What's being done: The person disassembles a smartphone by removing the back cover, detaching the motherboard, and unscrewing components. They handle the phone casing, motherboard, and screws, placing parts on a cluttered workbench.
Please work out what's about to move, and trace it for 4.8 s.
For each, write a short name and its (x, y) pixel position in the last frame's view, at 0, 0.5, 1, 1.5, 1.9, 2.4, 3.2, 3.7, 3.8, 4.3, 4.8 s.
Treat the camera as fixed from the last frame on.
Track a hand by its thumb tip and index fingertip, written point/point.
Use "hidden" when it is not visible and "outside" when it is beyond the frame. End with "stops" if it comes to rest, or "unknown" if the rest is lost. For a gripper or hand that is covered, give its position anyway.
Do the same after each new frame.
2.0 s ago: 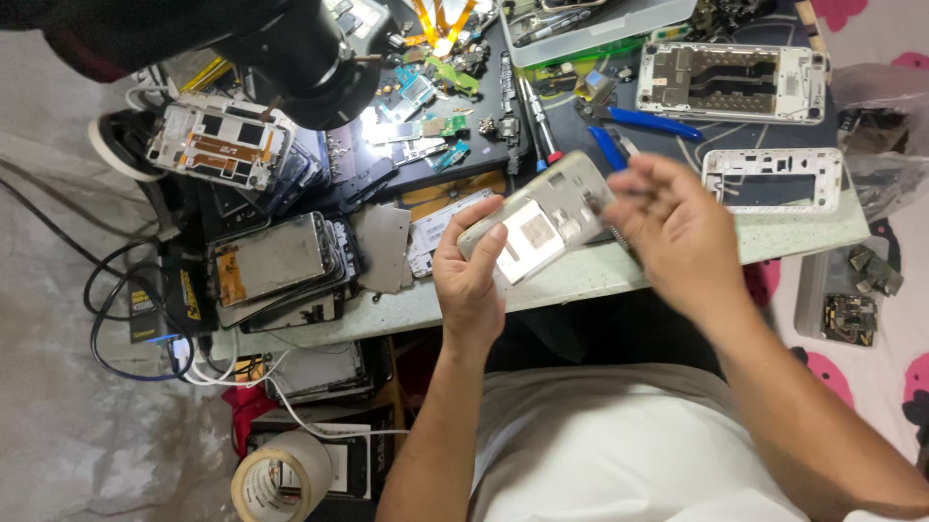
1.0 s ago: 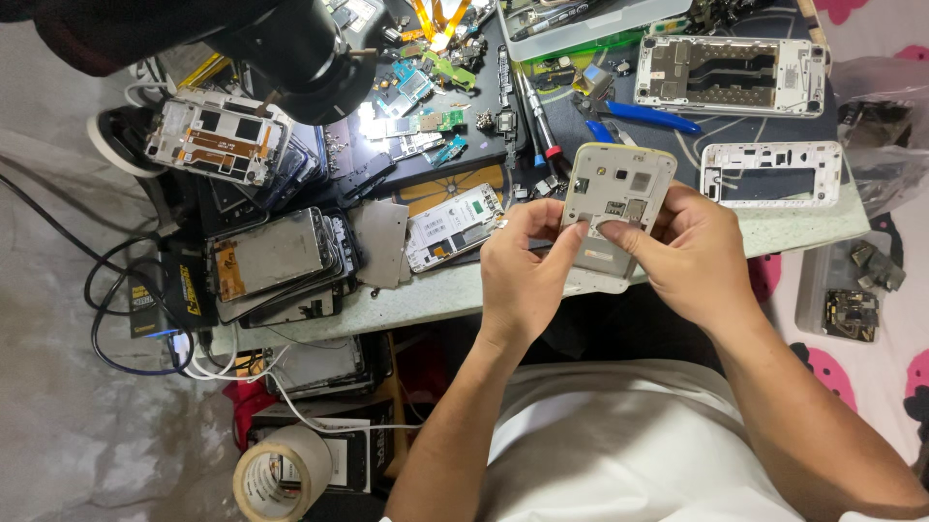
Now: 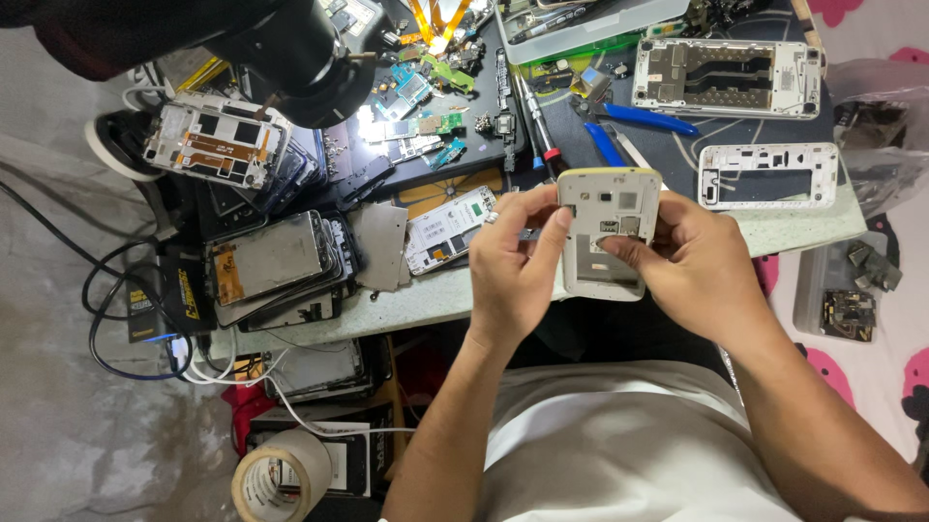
white plastic phone housing frame: (607, 233) (605, 236) (606, 242) (607, 238) (579, 213) (589, 233) (603, 258) stops
grey phone chassis with motherboard: (604, 258) (602, 261) (608, 266) (608, 262) (584, 213) (593, 237) (606, 262) stops
left hand: (568, 212)/(564, 188) (563, 223)/(561, 209) (572, 216)/(566, 212) (565, 212)/(561, 203) (593, 240)/(584, 208) (548, 222)/(566, 203) (551, 214)/(569, 214) (541, 203)/(564, 230) (542, 204)/(565, 231) (545, 200)/(568, 229) (552, 194)/(571, 226)
right hand: (611, 245)/(614, 213) (618, 247)/(620, 214) (612, 245)/(609, 218) (617, 243)/(610, 210) (581, 286)/(589, 206) (632, 215)/(620, 207) (629, 215)/(614, 237) (642, 222)/(623, 238) (644, 221)/(624, 238) (645, 219)/(615, 226) (638, 212)/(607, 223)

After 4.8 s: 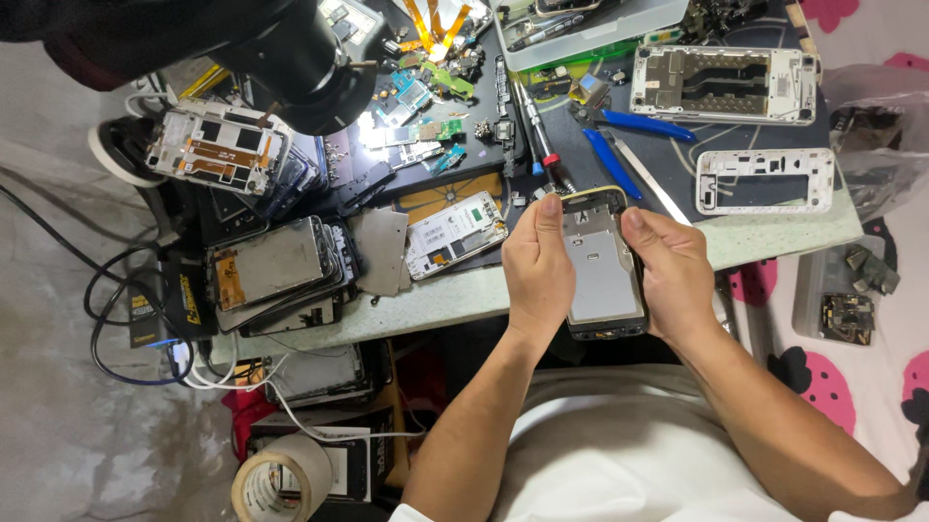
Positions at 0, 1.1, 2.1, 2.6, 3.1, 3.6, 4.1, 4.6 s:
white plastic phone housing frame: (598, 261) (592, 266) (590, 260) (582, 253) (599, 239) (597, 244) stops
grey phone chassis with motherboard: (599, 265) (593, 272) (592, 264) (585, 257) (605, 243) (602, 249) stops
left hand: (548, 198)/(568, 229) (540, 207)/(553, 242) (520, 210)/(550, 232) (521, 203)/(543, 234) (543, 201)/(567, 219) (553, 217)/(566, 206) (556, 223)/(571, 209) (558, 222)/(569, 203)
right hand: (634, 214)/(603, 226) (626, 218)/(599, 226) (653, 237)/(632, 221) (608, 261)/(616, 233) (619, 230)/(636, 198) (614, 219)/(618, 215) (623, 224)/(626, 218) (621, 225)/(625, 219)

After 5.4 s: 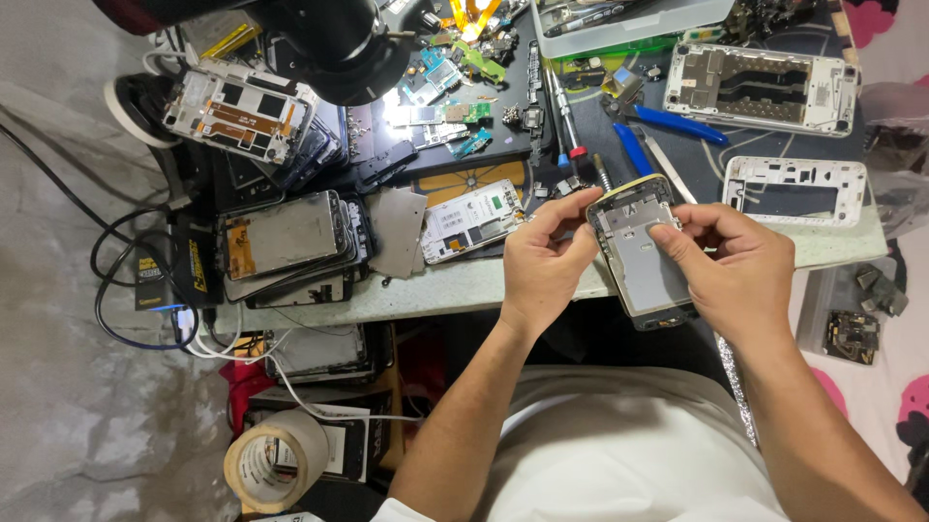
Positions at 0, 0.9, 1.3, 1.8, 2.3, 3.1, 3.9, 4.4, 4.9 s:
white plastic phone housing frame: (639, 249) (646, 255) (648, 254) (651, 255) (652, 250) (639, 234) (622, 232) (627, 236) (632, 237)
grey phone chassis with motherboard: (644, 254) (653, 260) (656, 260) (662, 262) (657, 254) (619, 258) (627, 233) (644, 234) (646, 234)
left hand: (593, 226)/(597, 191) (593, 232)/(585, 184) (598, 228)/(605, 190) (597, 230)/(600, 187) (598, 222)/(600, 184) (598, 244)/(581, 178) (573, 273)/(566, 175) (572, 265)/(557, 186) (573, 268)/(562, 190)
right hand: (660, 230)/(671, 215) (662, 227)/(664, 222) (666, 226)/(667, 222) (671, 225)/(668, 219) (667, 234)/(678, 217) (622, 268)/(625, 257) (605, 296)/(613, 278) (594, 321)/(607, 295) (603, 322)/(615, 300)

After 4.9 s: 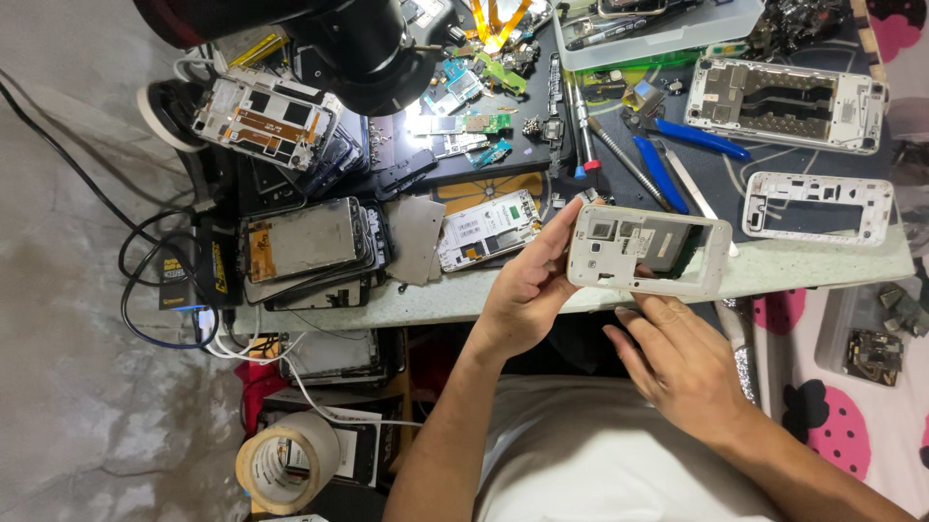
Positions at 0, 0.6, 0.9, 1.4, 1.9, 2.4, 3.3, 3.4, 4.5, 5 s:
white plastic phone housing frame: (647, 251) (631, 252) (615, 247) (614, 236) (612, 234) (621, 231) (647, 241) (646, 241) (646, 249) (644, 251)
grey phone chassis with motherboard: (662, 248) (650, 258) (632, 266) (630, 263) (629, 262) (622, 273) (651, 249) (650, 247) (650, 254) (656, 260)
left hand: (587, 279)/(579, 202) (568, 264)/(559, 204) (569, 242)/(567, 195) (580, 237)/(573, 189) (584, 234)/(578, 189) (593, 228)/(585, 180) (598, 204)/(592, 168) (601, 209)/(604, 181) (605, 216)/(607, 188) (601, 218)/(608, 193)
right hand: (616, 334)/(628, 313) (630, 335)/(646, 319) (598, 296)/(622, 231) (597, 275)/(612, 214) (602, 265)/(615, 212) (620, 261)/(627, 208) (695, 224)/(658, 207) (693, 223)/(658, 209) (658, 237)/(672, 217) (664, 234)/(674, 217)

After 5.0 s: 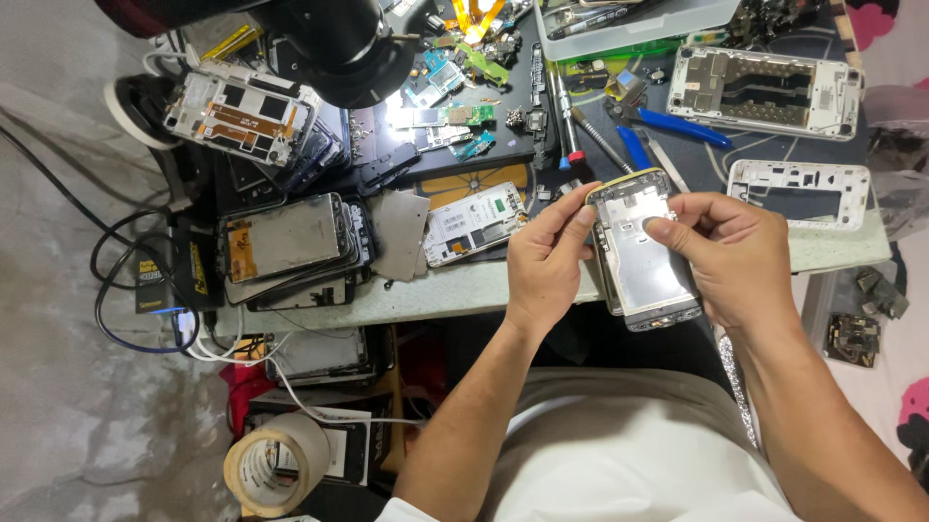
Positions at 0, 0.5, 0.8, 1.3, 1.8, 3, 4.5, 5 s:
white plastic phone housing frame: (634, 244) (633, 248) (635, 247) (643, 245) (664, 234) (680, 223) (656, 254) (654, 265)
grey phone chassis with motherboard: (646, 252) (651, 257) (644, 254) (649, 256) (674, 258) (655, 273) (672, 263) (677, 277)
left hand: (591, 211)/(597, 186) (592, 218)/(598, 192) (586, 213)/(595, 190) (592, 231)/(605, 203) (613, 248)/(623, 239) (595, 234)/(605, 221) (611, 231)/(622, 201) (615, 242)/(626, 210)
right hand: (654, 226)/(664, 208) (658, 227)/(662, 210) (655, 232)/(666, 217) (663, 245)/(680, 224) (663, 259)/(685, 242) (643, 269)/(651, 261) (662, 230)/(675, 214) (670, 237)/(681, 220)

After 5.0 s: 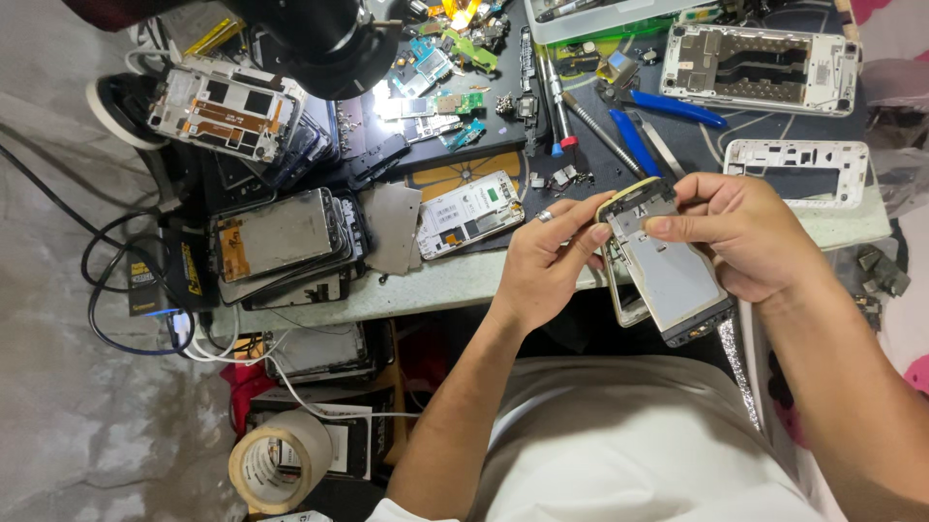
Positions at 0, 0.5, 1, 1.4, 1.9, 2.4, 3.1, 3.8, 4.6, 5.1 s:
white plastic phone housing frame: (644, 252) (674, 234) (683, 215) (681, 221) (687, 192) (589, 165) (514, 146) (589, 197) (568, 208) (773, 179)
grey phone chassis with motherboard: (668, 264) (669, 261) (665, 213) (661, 210) (684, 182) (670, 224) (704, 226) (720, 225) (905, 198) outside
left hand: (605, 229)/(616, 197) (595, 244)/(594, 223) (583, 235)/(586, 211) (588, 238)/(591, 215) (618, 275)/(596, 181) (575, 210)/(589, 160) (505, 166)/(536, 137) (592, 251)/(546, 169) (550, 225)/(561, 189) (732, 188)/(739, 149)
right hand: (661, 223)/(672, 206) (680, 266)/(688, 255) (643, 270)/(648, 280) (641, 272)/(636, 269) (653, 273)/(668, 282) (633, 279)/(619, 261) (688, 251)/(683, 255) (743, 199)/(759, 198) (921, 137)/outside outside

